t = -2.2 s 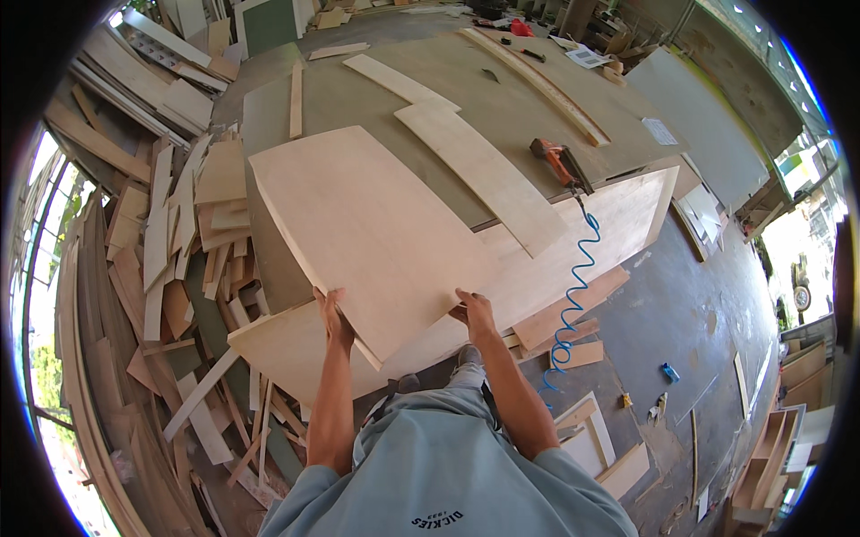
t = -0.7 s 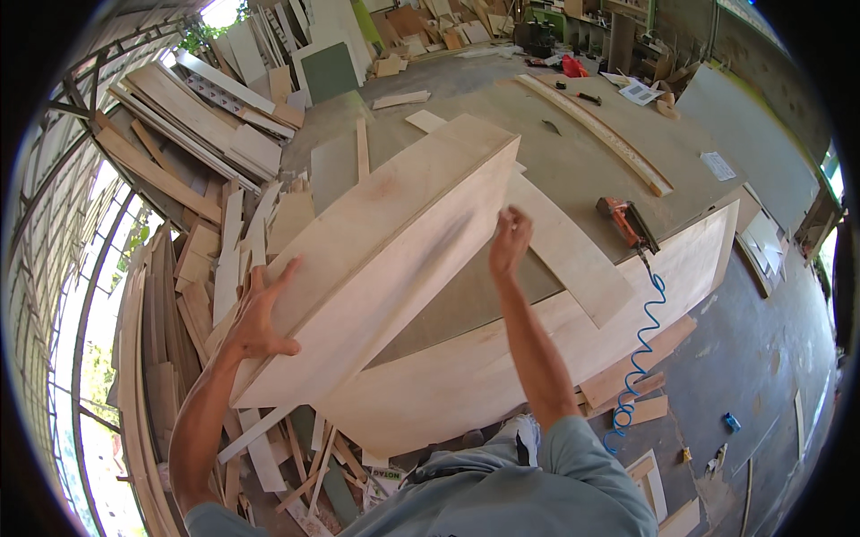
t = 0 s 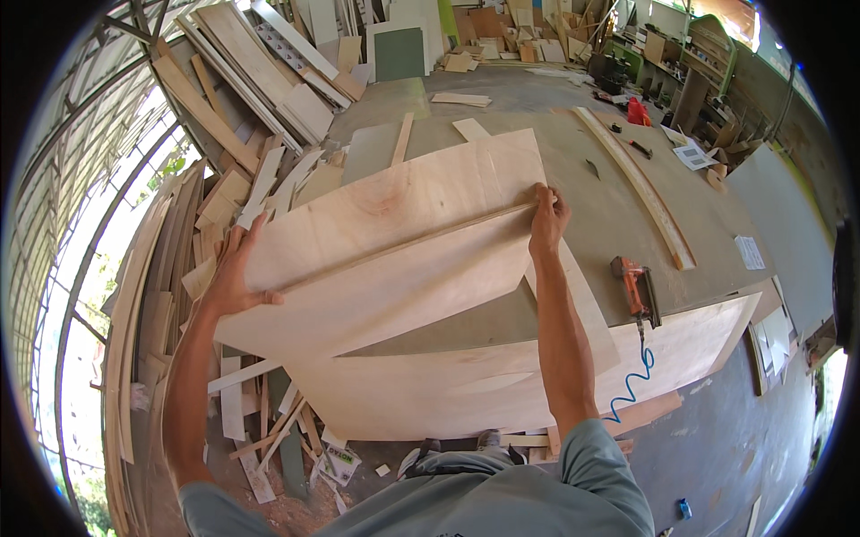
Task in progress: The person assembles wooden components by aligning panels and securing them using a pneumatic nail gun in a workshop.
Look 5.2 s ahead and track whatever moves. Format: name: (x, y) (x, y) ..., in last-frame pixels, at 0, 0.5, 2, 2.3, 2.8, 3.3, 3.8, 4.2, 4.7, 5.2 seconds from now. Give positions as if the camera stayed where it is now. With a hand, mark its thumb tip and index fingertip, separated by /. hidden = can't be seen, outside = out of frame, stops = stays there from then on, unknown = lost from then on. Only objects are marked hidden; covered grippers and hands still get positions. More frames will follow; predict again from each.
wide plywood panel: (396, 289) (405, 292) (406, 286) (391, 290) (388, 298) (402, 291) (401, 297) (400, 300) (410, 296) (457, 295)
narrow plywood board: (390, 208) (389, 221) (374, 219) (362, 223) (374, 228) (381, 221) (386, 220) (388, 228) (389, 224) (433, 229)
left hand: (281, 309)/(260, 216) (240, 266)/(234, 246) (271, 290)/(247, 266) (187, 316)/(187, 308) (197, 285)/(199, 274) (204, 274)/(206, 261) (201, 279)/(204, 264) (197, 283)/(201, 269) (188, 252)/(170, 227) (524, 247)/(565, 202)
right hand: (541, 186)/(535, 193) (569, 207)/(547, 179) (543, 177)/(536, 169) (538, 174)/(533, 166) (565, 202)/(558, 196) (578, 207)/(574, 201) (583, 215)/(581, 217) (582, 219)/(580, 225) (566, 221)/(561, 223) (561, 232)/(559, 230)

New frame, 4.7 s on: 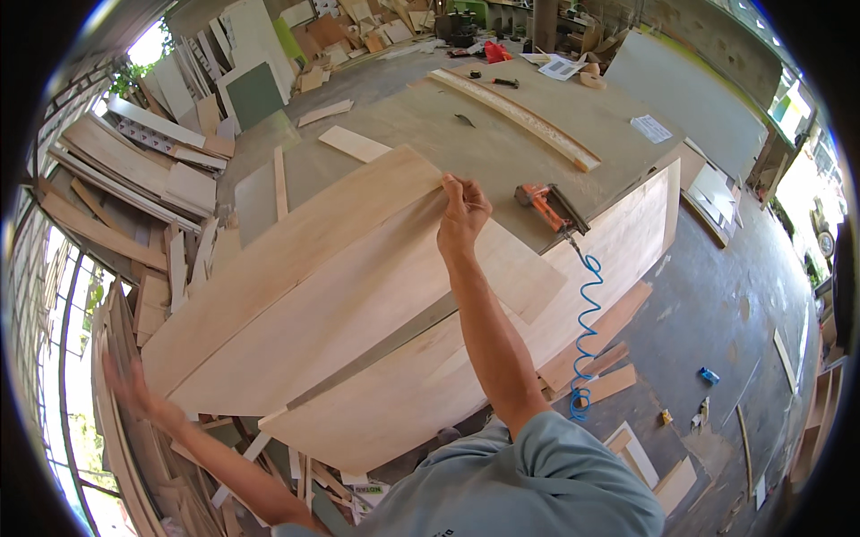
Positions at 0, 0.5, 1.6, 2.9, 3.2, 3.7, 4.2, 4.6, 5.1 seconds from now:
wide plywood panel: (329, 311) (373, 290) (384, 281) stops
narrow plywood board: (289, 255) (324, 241) (337, 235) (307, 229) stops
left hand: (132, 362)/(109, 347) (417, 218)/(439, 160) (417, 223)/(428, 190) (418, 223)/(436, 187) (415, 223)/(437, 187) (412, 223)/(436, 188) (410, 222)/(435, 187) (413, 221)/(436, 187) (417, 218)/(437, 187)
right hand: (449, 177)/(445, 181) (447, 189)/(444, 188) (434, 212)/(438, 200) stops

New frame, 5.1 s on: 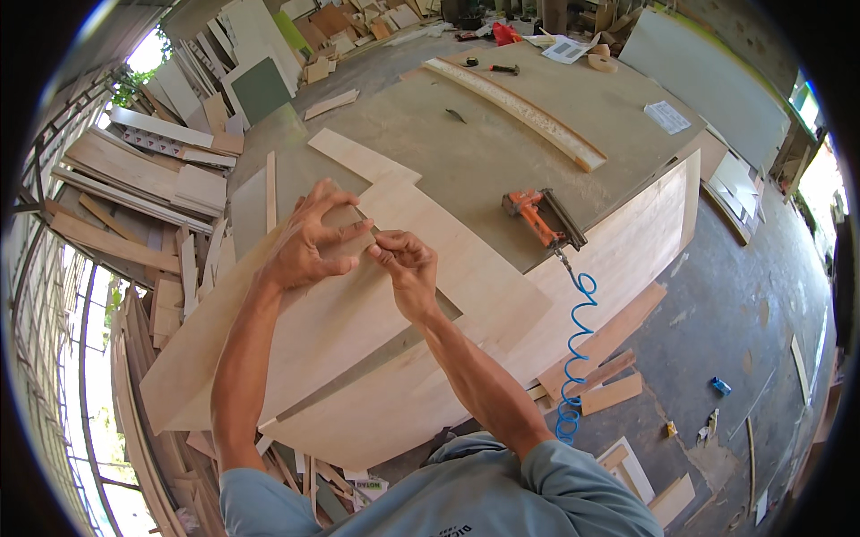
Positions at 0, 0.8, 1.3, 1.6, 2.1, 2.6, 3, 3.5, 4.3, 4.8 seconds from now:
right hand: (374, 249)/(377, 242) (377, 247)/(379, 248) (378, 252)/(381, 248) (377, 255)/(380, 245) (380, 252)/(383, 250) (377, 252)/(380, 248) (377, 253)/(381, 251) (378, 253)/(384, 252) (381, 275)/(380, 248) (464, 232)/(461, 224)

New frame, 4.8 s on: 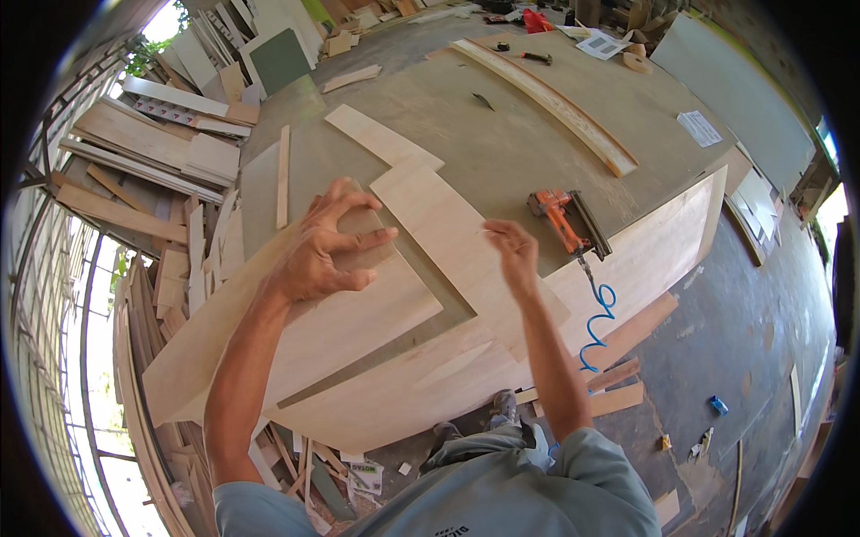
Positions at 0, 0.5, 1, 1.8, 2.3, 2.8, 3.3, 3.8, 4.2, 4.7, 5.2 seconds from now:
orange pneumatic nail gun with blue hose: (566, 220) (565, 217) (578, 210) (476, 195) (438, 205) (442, 207) (470, 212) (455, 216) (445, 216) (437, 220) (436, 223)
left hand: (366, 280)/(392, 242) (368, 289)/(393, 252) (368, 278)/(393, 243) (383, 262)/(409, 233) (388, 261)/(404, 240) (391, 262)/(412, 237) stops
right hand: (490, 233)/(487, 224) (557, 241)/(568, 225) (580, 232)/(589, 231) (508, 246)/(505, 199) (456, 250)/(471, 215) (458, 248)/(473, 205) (491, 256)/(502, 214) (477, 255)/(486, 207) (470, 256)/(477, 207) (457, 252)/(485, 235) (456, 258)/(485, 236)

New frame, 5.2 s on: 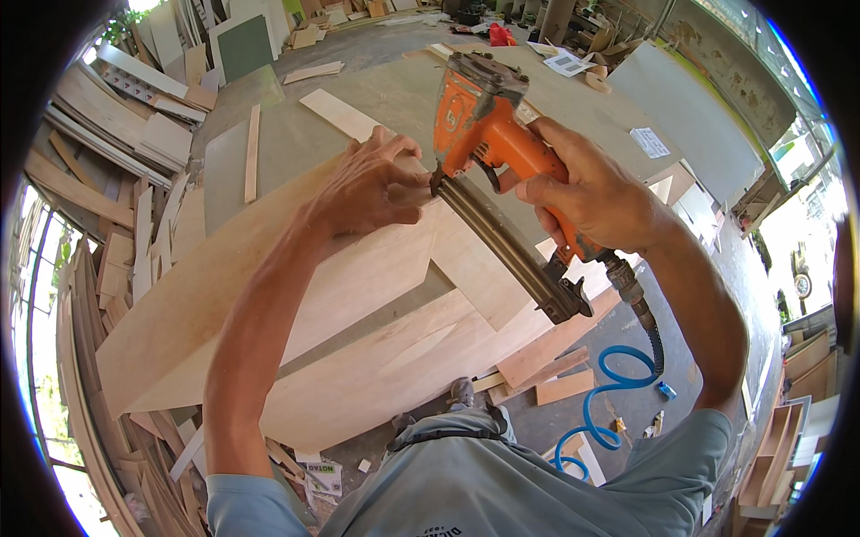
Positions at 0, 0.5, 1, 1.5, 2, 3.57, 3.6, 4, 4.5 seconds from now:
wide plywood panel: (320, 302) (322, 303) (322, 304) (323, 304) (320, 302) (264, 341) (264, 339) (269, 330) (296, 328)
narrow plywood board: (245, 251) (245, 251) (246, 250) (247, 250) (243, 250) (229, 270) stops
orange pneumatic nail gun with blue hose: (501, 157) (498, 156) (490, 160) (491, 163) (525, 147) (454, 246) stops
left hand: (411, 219)/(428, 191) (409, 218)/(422, 193) (408, 218)/(424, 197) (408, 218)/(426, 197) (409, 216)/(432, 174) (121, 406)/(112, 394) (120, 404)/(111, 393) (120, 392)/(100, 392) (298, 258)/(283, 231)
right hand: (519, 185)/(535, 174) (519, 183)/(534, 177) (513, 195)/(512, 170) (511, 193)/(524, 183) (534, 163)/(541, 122) (433, 214)/(435, 206) stops

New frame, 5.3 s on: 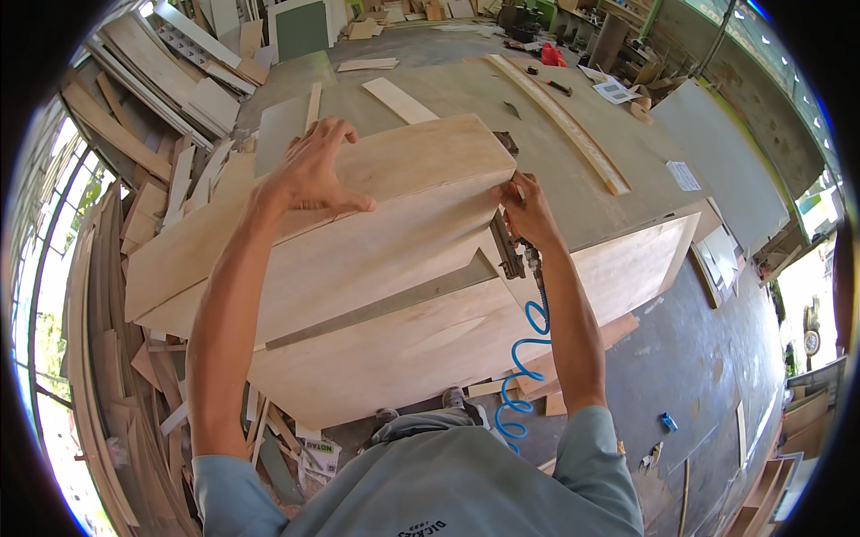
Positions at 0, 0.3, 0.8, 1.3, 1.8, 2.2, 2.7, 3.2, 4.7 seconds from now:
wide plywood panel: (343, 263) (343, 263) (343, 268) (341, 269) (343, 275) (338, 274) (343, 272) (342, 272) (342, 286)
narrow plywood board: (302, 195) (306, 192) (304, 194) (299, 196) (301, 205) (295, 205) (299, 204) (297, 204) (296, 230)
orange pneumatic nail gun with blue hose: (509, 226) (509, 227) (510, 229) (515, 225) (547, 177) (525, 180) (523, 192) (520, 189) (565, 197)
left hand: (363, 201)/(351, 140) (367, 208)/(366, 154) (375, 209)/(369, 158) (375, 211)/(368, 160) (383, 219)/(375, 166) (382, 220)/(375, 169) (381, 218)/(375, 167) (377, 218)/(369, 169) (402, 243)/(401, 175)
right hand: (495, 192)/(496, 178) (494, 191)/(498, 176) (494, 192)/(498, 176) (497, 199)/(527, 177) (475, 202)/(546, 157) (469, 199)/(530, 164) (473, 201)/(524, 162) (469, 199)/(521, 167) (566, 238)/(574, 226)

